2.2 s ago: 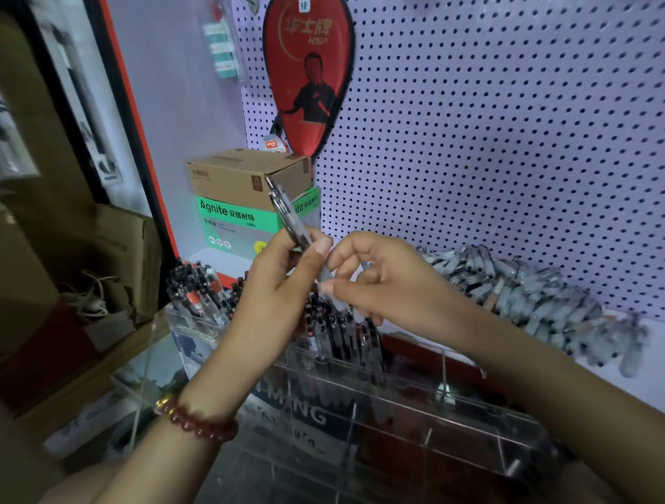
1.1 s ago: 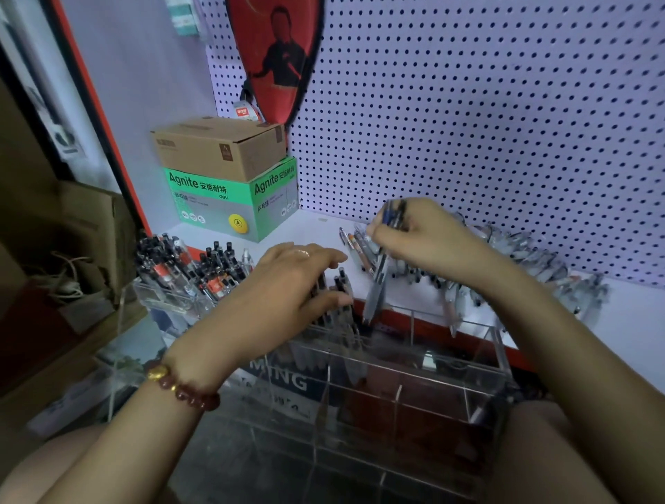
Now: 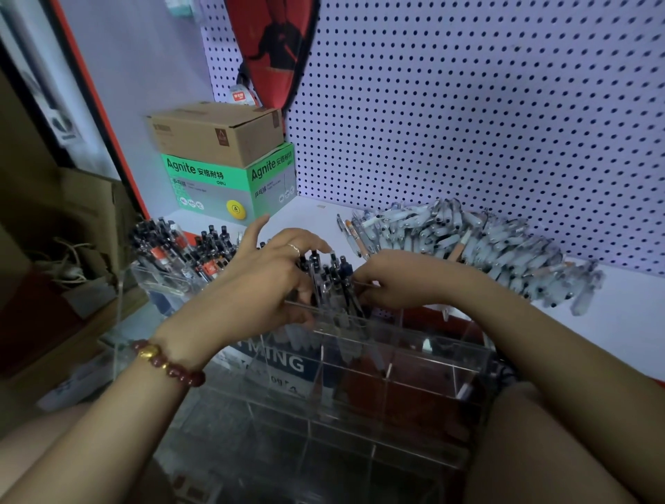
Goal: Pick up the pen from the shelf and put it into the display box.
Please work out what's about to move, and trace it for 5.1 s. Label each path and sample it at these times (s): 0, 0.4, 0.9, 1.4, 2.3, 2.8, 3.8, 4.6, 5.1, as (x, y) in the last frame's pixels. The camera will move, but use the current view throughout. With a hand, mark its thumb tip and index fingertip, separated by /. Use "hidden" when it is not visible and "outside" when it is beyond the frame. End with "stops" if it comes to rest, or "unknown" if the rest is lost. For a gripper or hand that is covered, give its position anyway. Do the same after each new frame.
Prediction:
clear pen with gray grip: hidden hidden hidden hidden hidden hidden (353, 154) (287, 174) (290, 179)
pen with peach grip and orange tag: (356, 238) (356, 238) (356, 238) (356, 238) (356, 238) (356, 238) (356, 238) (348, 248) (357, 249)
left hand: (307, 329)/(299, 319) (306, 321)/(294, 313) (307, 316)/(290, 310) (331, 290)/(301, 294) (364, 257)/(378, 246) (391, 292)/(403, 280) (338, 156)/(361, 169) (297, 171)/(308, 178) (299, 176)/(310, 181)
right hand: (358, 293)/(365, 297) (351, 289)/(353, 298) (348, 288)/(349, 295) (383, 240)/(378, 257) (346, 251)/(344, 243) (352, 243)/(347, 242) (335, 226)/(331, 222) (359, 264)/(361, 254) (363, 249)/(365, 250)

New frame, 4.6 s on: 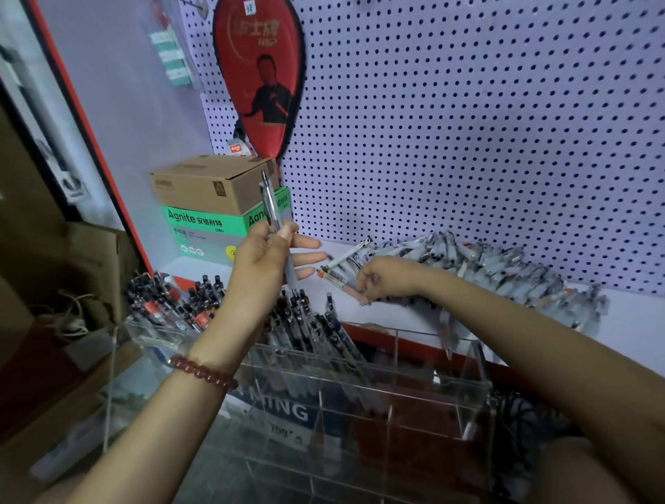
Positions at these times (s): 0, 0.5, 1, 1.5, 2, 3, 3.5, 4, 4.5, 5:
clear pen with gray grip: (277, 224) (281, 229) (277, 224) (317, 206) (382, 239) (359, 331) (356, 335) hidden hidden hidden
pen with peach grip and orange tag: (345, 288) (354, 288) (294, 234) (327, 238) (386, 257) (370, 334) (364, 338) (360, 335) (351, 343) (351, 343)
left hand: (287, 221)/(298, 228) (289, 225)/(300, 230) (289, 224)/(304, 218) (326, 237)/(343, 222) (366, 321)/(352, 272) (359, 342)/(339, 307) (362, 326)/(352, 299) (364, 319)/(344, 306) (312, 257)/(309, 264) (279, 243)/(283, 253)
right hand: (358, 303)/(359, 293) (361, 287)/(362, 288) (306, 265)/(304, 270) (306, 212)/(305, 213) (374, 222)/(381, 239) (345, 332)/(359, 325) (349, 343)/(364, 338) (354, 348)/(345, 332) (352, 251)/(339, 248) (341, 258)/(330, 260)

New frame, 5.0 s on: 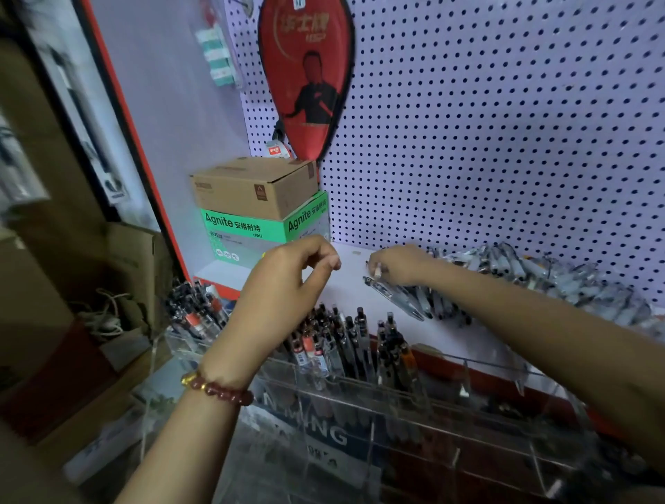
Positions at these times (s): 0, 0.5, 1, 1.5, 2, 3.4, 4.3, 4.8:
white pen with black cow spots: (377, 271) (344, 231) (314, 236) (322, 238) (397, 245) (432, 348) (419, 365) (421, 373)
clear pen with dark gray top: hidden (389, 295) (384, 291) (399, 225) (413, 246) (440, 350) (428, 370) hidden
left hand: (332, 255)/(337, 267) (337, 239)/(344, 210) (324, 235)/(340, 233) (334, 233)/(305, 194) (413, 261)/(422, 238) (445, 385)/(410, 319) (436, 369)/(408, 326) (430, 343)/(405, 290)
right hand: (385, 269)/(372, 270) (356, 248)/(351, 248) (395, 304)/(406, 303) (393, 246)/(398, 259) (400, 289)/(406, 276) (408, 338)/(422, 338) (418, 364)/(421, 359) (430, 321)/(410, 305)

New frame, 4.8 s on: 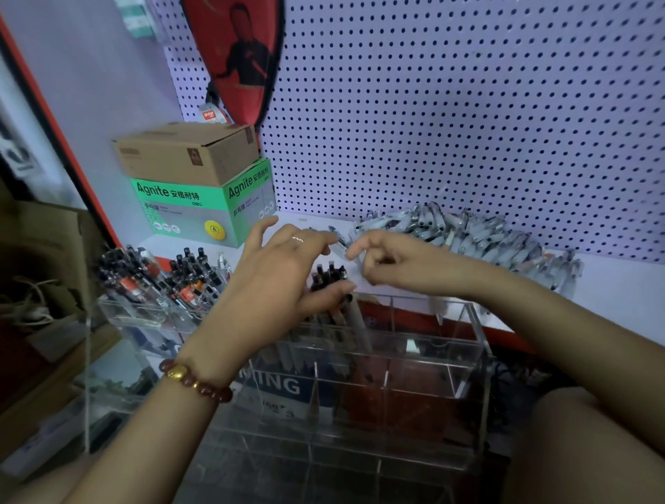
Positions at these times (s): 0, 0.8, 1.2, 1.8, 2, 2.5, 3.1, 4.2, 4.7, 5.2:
frosted pen with printed label: hidden (327, 252) (268, 191) (241, 209) (242, 210) (247, 200) (304, 213) (361, 292) (363, 315) (360, 307)
frosted pen with black clicker: hidden hidden (334, 243) (334, 243) (330, 246) (320, 165) (308, 208) (372, 295) (374, 320) (369, 310)
left hand: (354, 278)/(336, 239) (293, 238)/(300, 220) (268, 211)/(251, 203) (248, 202)/(240, 202) (249, 204)/(240, 203) (261, 201)/(228, 179) (318, 211)/(309, 187) (363, 314)/(340, 270) (355, 327)/(334, 273) (370, 312)/(354, 259)
right hand: (362, 267)/(344, 255) (333, 250)/(346, 252) (291, 209)/(306, 224) (349, 268)/(356, 254) (356, 251)/(351, 250) (336, 163)/(336, 171) (315, 222)/(338, 235) (344, 295)/(372, 294) (355, 313)/(355, 289) (362, 303)/(345, 280)

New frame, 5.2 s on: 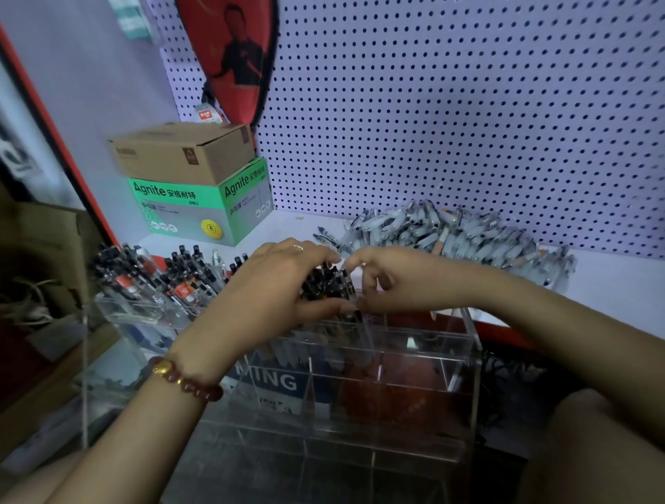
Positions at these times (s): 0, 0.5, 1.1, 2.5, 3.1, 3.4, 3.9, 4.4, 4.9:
clear pen with black clip: (335, 245) (334, 244) (318, 227) (217, 159) (323, 186) (375, 209) (390, 242) (361, 286) (358, 299)
clear pen with blue top: hidden hidden hidden (303, 163) (342, 197) (392, 225) (400, 250) (369, 288) (366, 303)
left hand: (360, 306)/(347, 254) (291, 232)/(292, 238) (277, 217)/(285, 215) (248, 192)/(235, 158) (325, 216)/(347, 218) (364, 234)/(379, 243) (353, 273)/(344, 270) (357, 279)/(333, 277) (358, 301)/(344, 264)
right hand: (354, 298)/(338, 276) (351, 261)/(371, 261) (340, 234)/(359, 237) (301, 162)/(306, 189) (319, 231)/(335, 235) (376, 181)/(365, 211) (389, 213)/(381, 227) (346, 263)/(366, 275) (351, 307)/(353, 291)

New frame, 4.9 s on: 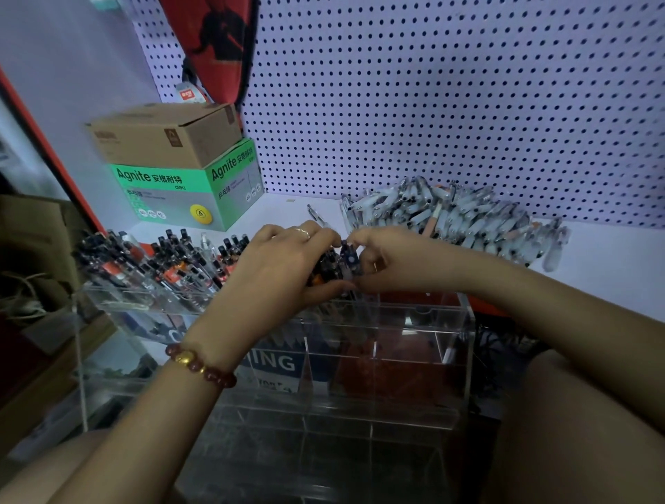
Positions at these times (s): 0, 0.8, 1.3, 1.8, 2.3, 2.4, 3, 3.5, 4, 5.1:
clear pen with frosted grip: hidden hidden (346, 216) (346, 217) (299, 141) (280, 139) (210, 141) (212, 144) (241, 152) (411, 191)
translucent pen with black tip: (317, 217) (317, 217) (317, 217) (317, 217) (317, 217) (317, 217) (318, 221) (321, 234) (291, 161) (419, 203)
left hand: (351, 278)/(336, 243) (349, 252)/(344, 255) (286, 210)/(289, 208) (254, 198)/(261, 204) (242, 173)/(251, 147) (241, 167)/(249, 134) (221, 171)/(223, 159) (204, 168)/(224, 156) (260, 168)/(270, 163) (356, 256)/(355, 229)
right hand: (344, 285)/(345, 269) (340, 291)/(340, 262) (357, 197)/(345, 204) (352, 202)/(346, 208) (302, 132)/(318, 133) (291, 137)/(309, 137) (325, 238)/(322, 228) (344, 240)/(340, 239) (290, 213)/(285, 214) (415, 157)/(405, 181)

